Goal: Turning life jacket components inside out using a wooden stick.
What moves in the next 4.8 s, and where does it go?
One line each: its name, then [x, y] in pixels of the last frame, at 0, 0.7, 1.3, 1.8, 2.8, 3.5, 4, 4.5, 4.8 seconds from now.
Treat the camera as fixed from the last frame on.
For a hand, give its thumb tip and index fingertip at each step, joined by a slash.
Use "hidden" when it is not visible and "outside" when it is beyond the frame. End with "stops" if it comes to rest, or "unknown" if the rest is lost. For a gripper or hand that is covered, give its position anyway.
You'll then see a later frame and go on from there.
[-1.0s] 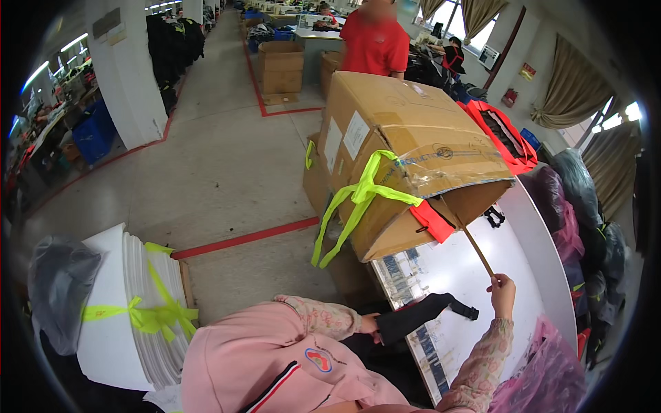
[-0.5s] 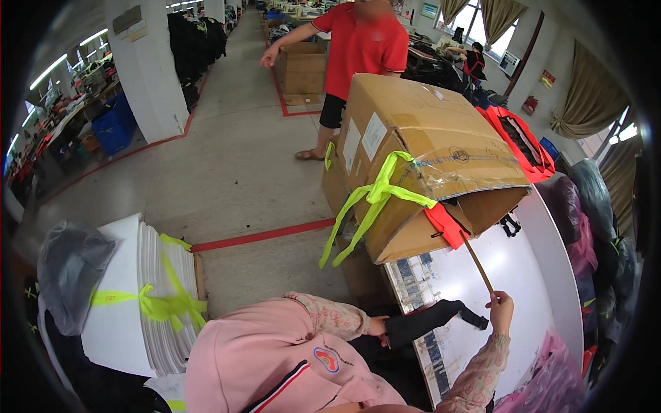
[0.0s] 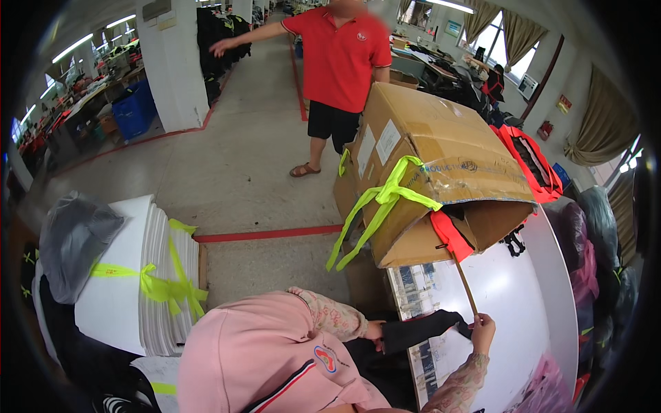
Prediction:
wooden stick: [465, 282] [458, 305] [459, 293] [464, 302] [473, 313] [522, 241] [503, 260] [486, 274] [487, 286]
black and orange fabric sleeve with buckle strap: [421, 329] [417, 327] [413, 317] [418, 326] [422, 337] [412, 324] [417, 318] stops
left hand: [394, 336]/[394, 343] [388, 345]/[391, 347] [380, 332]/[386, 334] [391, 336]/[394, 342] [389, 342]/[398, 345] [381, 338]/[388, 341] [374, 347]/[388, 339] [377, 350]/[383, 334] [378, 350]/[388, 341]
right hand: [478, 318]/[477, 318] [451, 342]/[451, 340] [451, 334]/[452, 330] [454, 342]/[456, 339] [456, 346]/[458, 343] [523, 268]/[522, 271] [500, 280]/[498, 283] [483, 297]/[483, 299] [478, 314]/[479, 315]

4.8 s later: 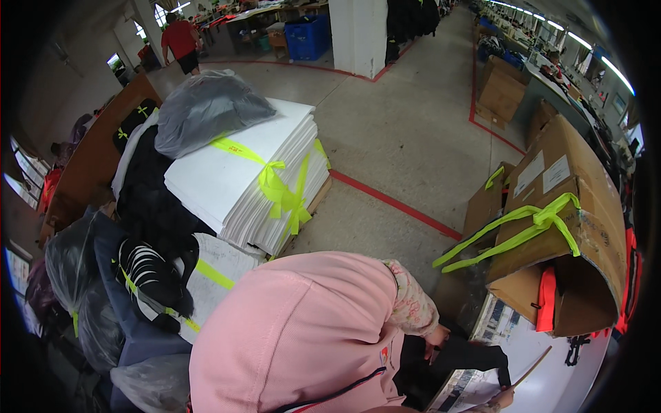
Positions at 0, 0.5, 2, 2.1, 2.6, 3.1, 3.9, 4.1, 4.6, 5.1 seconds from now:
wooden stick: [531, 370] [531, 379] [390, 400] [385, 407] [381, 410] [410, 406] [420, 403] [416, 402] [417, 399] [421, 395]
black and orange fabric sleeve with buckle strap: [472, 356] [469, 358] [464, 387] [464, 388] [463, 388] [459, 389] [461, 387] [465, 386] [456, 397] [465, 384]
left hand: [420, 360]/[433, 358] [419, 363]/[432, 356] [436, 386]/[434, 391] [440, 386]/[434, 391] [441, 387]/[434, 393] [434, 388]/[425, 392] [430, 388]/[421, 393] [436, 390]/[427, 396] [426, 392]/[425, 395] [433, 386]/[433, 387]
right hand: [506, 389]/[505, 392] [512, 387]/[511, 387] outside outside outside outside/[380, 412] [411, 405]/[409, 399] [381, 408]/[379, 402] [410, 399]/[410, 393] [410, 393]/[409, 389]

